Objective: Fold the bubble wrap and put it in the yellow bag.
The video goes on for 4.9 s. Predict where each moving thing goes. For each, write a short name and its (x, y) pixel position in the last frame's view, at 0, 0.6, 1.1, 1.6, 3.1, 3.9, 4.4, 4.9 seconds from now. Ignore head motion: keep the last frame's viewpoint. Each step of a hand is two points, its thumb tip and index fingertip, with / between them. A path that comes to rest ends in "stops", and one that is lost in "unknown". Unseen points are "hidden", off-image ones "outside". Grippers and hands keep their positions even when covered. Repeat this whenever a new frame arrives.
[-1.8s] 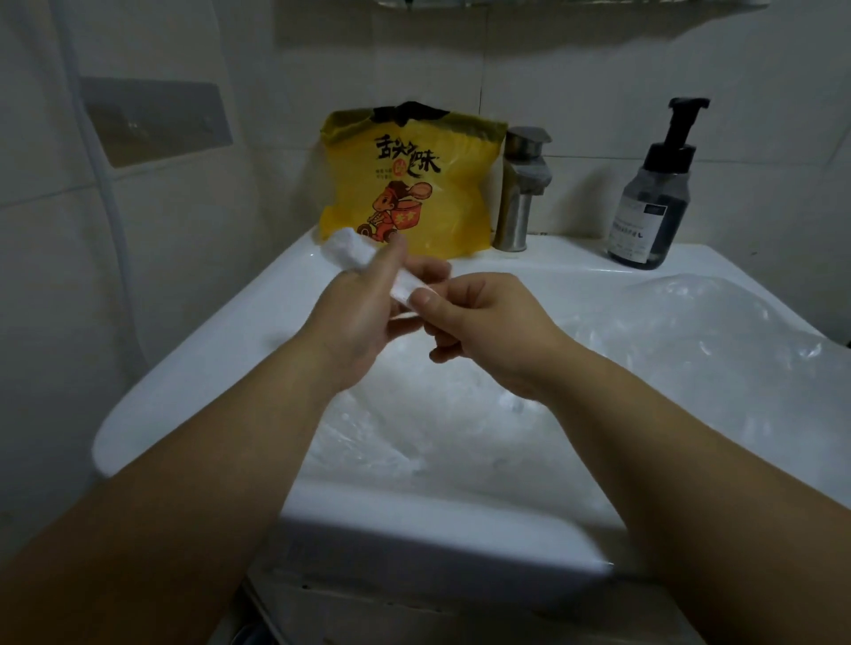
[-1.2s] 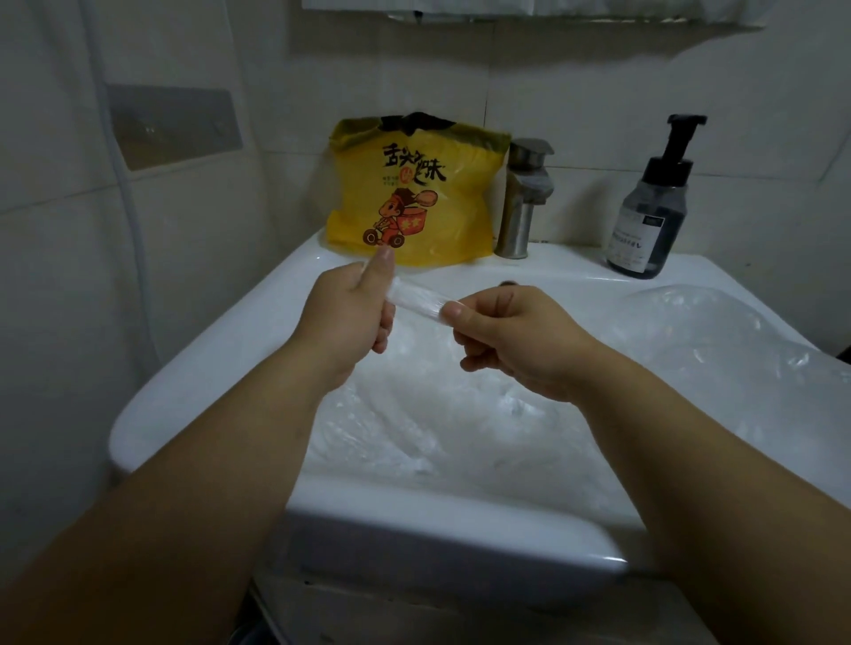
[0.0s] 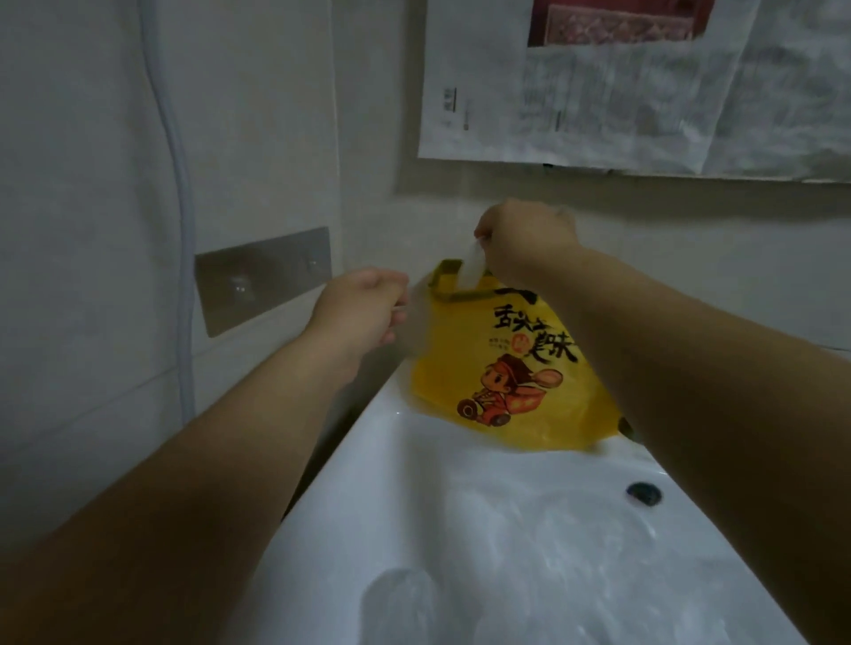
yellow printed bag: (512, 362) (512, 366) (533, 388) (518, 369) (513, 365) (524, 390) stops
clear bubble wrap piece: (402, 608) (402, 608) (402, 608) (402, 608) (402, 608) (524, 490) (552, 477) (586, 464)
left hand: (401, 275)/(412, 274) (410, 317)/(424, 318) outside/(467, 575) (456, 348)/(431, 302) (475, 375)/(480, 342) (544, 467)/(578, 489) (522, 505)/(518, 567) (535, 543)/(511, 492)
right hand: (499, 235)/(481, 232) (487, 240)/(480, 235) (557, 546)/(542, 511) (535, 321)/(542, 268) (558, 350)/(557, 308) (602, 573)/(564, 568) (733, 496)/(654, 495) (646, 545)/(634, 516)

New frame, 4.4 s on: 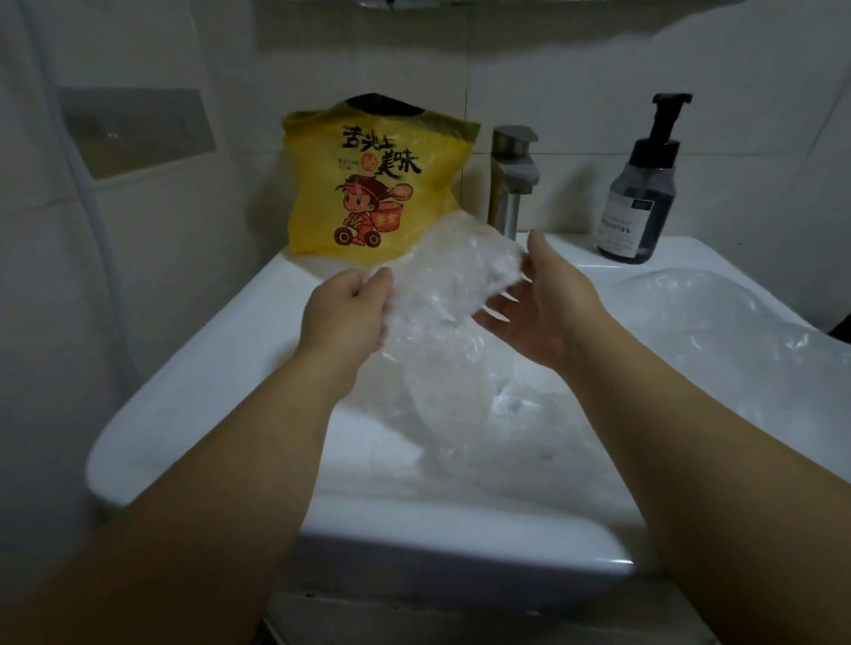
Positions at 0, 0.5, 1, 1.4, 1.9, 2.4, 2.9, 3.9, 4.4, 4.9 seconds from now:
clear bubble wrap piece: (444, 299) (468, 281) (436, 269) (446, 263) (459, 278) (453, 338) (423, 314) (425, 311) (442, 270) (466, 317)
left hand: (385, 263)/(383, 299) (399, 290)/(383, 267) (435, 321)/(442, 298) (406, 286)/(416, 272) (414, 285)/(414, 300) (459, 293)/(463, 313) (368, 241)/(393, 254) (384, 300)/(363, 253) (362, 257)/(367, 263) (466, 398)/(443, 366)
right hand: (522, 227)/(484, 252) (462, 261)/(460, 254) (432, 305)/(417, 307) (428, 300)/(419, 296) (492, 241)/(474, 231) (472, 251)/(477, 274) (471, 262)/(475, 260) (492, 329)/(492, 271) (519, 238)/(511, 234) (487, 258)/(484, 251)

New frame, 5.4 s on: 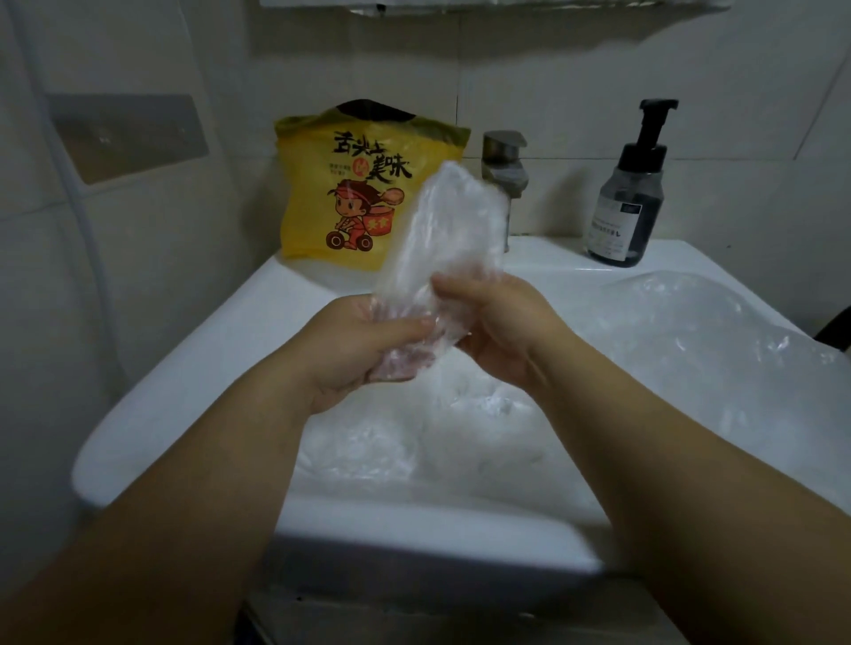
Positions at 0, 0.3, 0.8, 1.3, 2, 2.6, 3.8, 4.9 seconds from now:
clear bubble wrap piece: (443, 263) (457, 256) (447, 272) (469, 297) (389, 327) (429, 294) (428, 290) (423, 311)
left hand: (442, 325)/(443, 312) (449, 330)/(440, 314) (436, 332)/(455, 328) (452, 388)/(453, 397) (380, 309)/(396, 307) (414, 332)/(443, 283) (399, 294)/(406, 280) (416, 334)/(412, 297)
right hand: (428, 285)/(425, 275) (431, 259)/(428, 263) (387, 305)/(369, 333) (498, 223)/(463, 240) (390, 346)/(362, 282) (417, 273)/(431, 283) (445, 289)/(436, 275) (435, 335)/(431, 277)

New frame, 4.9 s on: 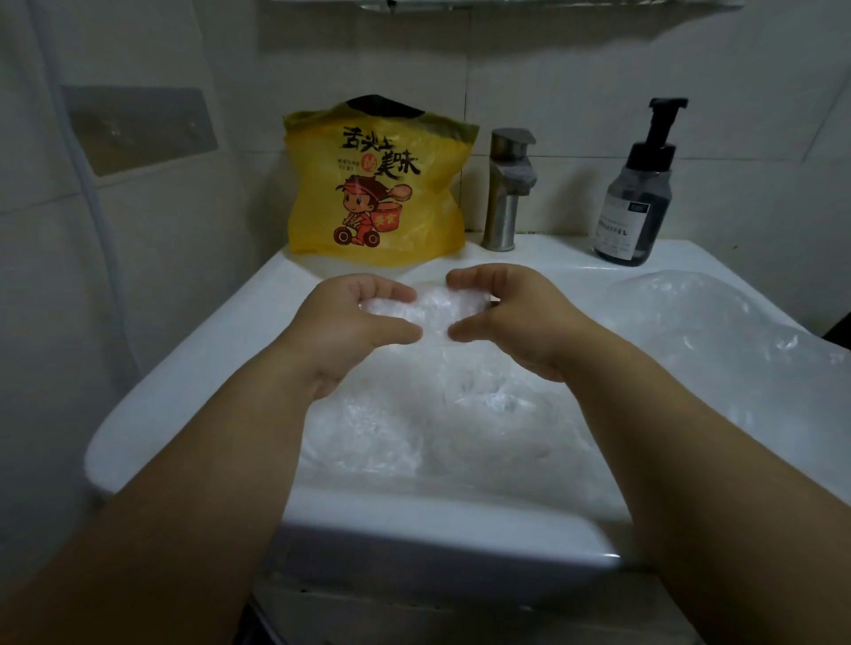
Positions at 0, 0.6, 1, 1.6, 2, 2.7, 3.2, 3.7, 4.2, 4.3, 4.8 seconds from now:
clear bubble wrap piece: (431, 307) (431, 294) (404, 269) (382, 281) (397, 292) (431, 289) (436, 293) (430, 295) (433, 289) (436, 293) (438, 298)
left hand: (423, 329)/(420, 293) (415, 284)/(418, 285) (383, 247)/(378, 249) (378, 239)/(429, 263) (373, 239)/(382, 264) (396, 269)/(402, 294) (394, 298)/(410, 291) (414, 287)/(411, 284) (411, 296)/(406, 278) (414, 301)/(417, 285) (423, 290)/(423, 300)
right hand: (442, 331)/(439, 273) (447, 280)/(448, 283) (436, 286)/(439, 319) (402, 309)/(413, 340) (426, 305)/(425, 334) (461, 293)/(461, 296) (474, 289)/(464, 279) (450, 302)/(442, 305) (462, 297)/(448, 287) (472, 295)/(458, 277) (461, 282)/(458, 295)

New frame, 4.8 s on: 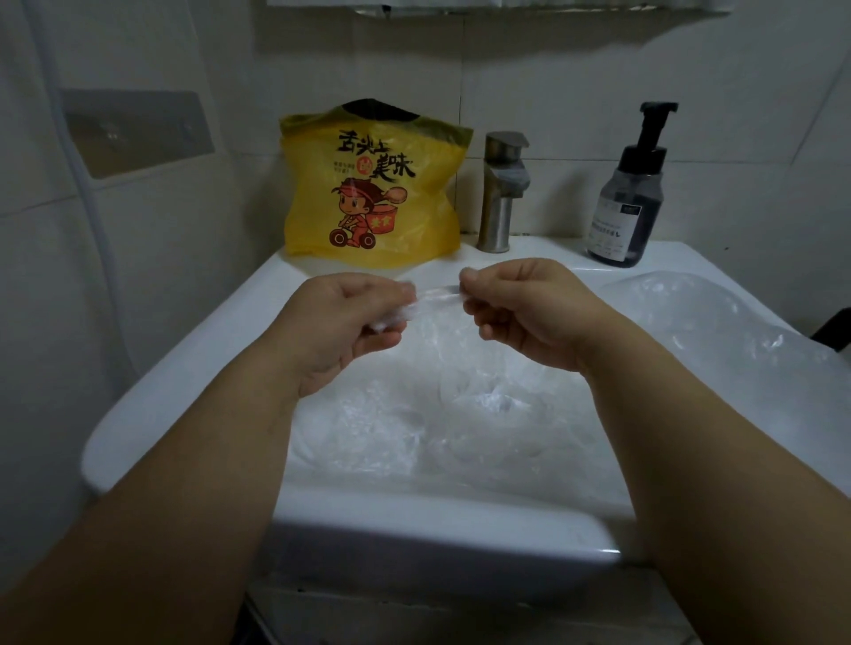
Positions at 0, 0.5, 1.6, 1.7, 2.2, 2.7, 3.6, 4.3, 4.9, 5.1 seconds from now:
clear bubble wrap piece: (432, 299) (394, 268) (389, 304) (393, 298) (406, 145) (425, 71) hidden hidden hidden hidden
clear bubble wrap piece: (359, 428) (359, 428) (359, 428) (359, 428) (359, 428) (359, 428) (359, 428) (425, 320) (449, 301) (445, 294)
left hand: (417, 291)/(417, 301) (402, 262)/(389, 253) (344, 230)/(357, 281) (343, 230)/(362, 275) (344, 99)/(370, 141) (338, 90)/(348, 99) (336, 136)/(343, 127) (424, 264)/(427, 268) (406, 273)/(386, 294) (404, 292)/(402, 313)
right hand: (455, 283)/(452, 296) (431, 309)/(428, 323) (423, 325)/(424, 343) (428, 314)/(428, 333) (457, 149)/(445, 167) (472, 36)/(466, 44) (445, 73)/(431, 87) (427, 311)/(444, 289) (506, 228)/(479, 243) (474, 269)/(471, 243)

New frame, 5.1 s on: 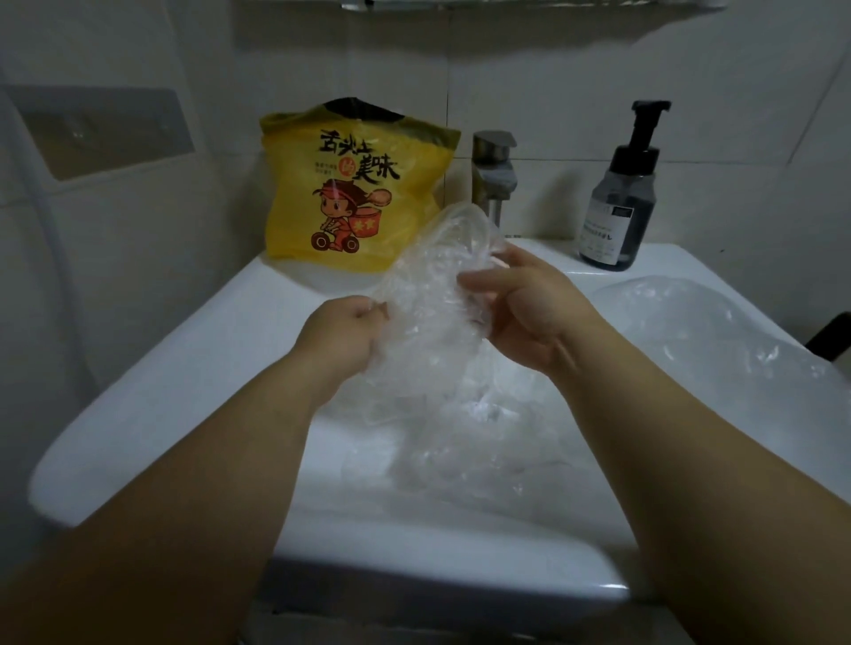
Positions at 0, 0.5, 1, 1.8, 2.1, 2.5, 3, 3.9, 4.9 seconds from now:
clear bubble wrap piece: (432, 299) (437, 309) (416, 292) (406, 271) (409, 266) (419, 277) (411, 293) (428, 281) (459, 277)
left hand: (386, 299)/(385, 319) (440, 289)/(440, 288) (370, 247)/(400, 254) (304, 195)/(376, 228) (363, 239)/(370, 240) (353, 250)/(352, 213) (330, 257)/(327, 230) (343, 268)/(335, 265) (453, 347)/(452, 337)
right hand: (457, 275)/(454, 248) (445, 223)/(432, 257) (422, 278)/(448, 211) (422, 297)/(441, 219) (472, 251)/(465, 235) (474, 265)/(468, 235) (466, 316)/(471, 259) (491, 250)/(497, 244) (459, 239)/(452, 240)

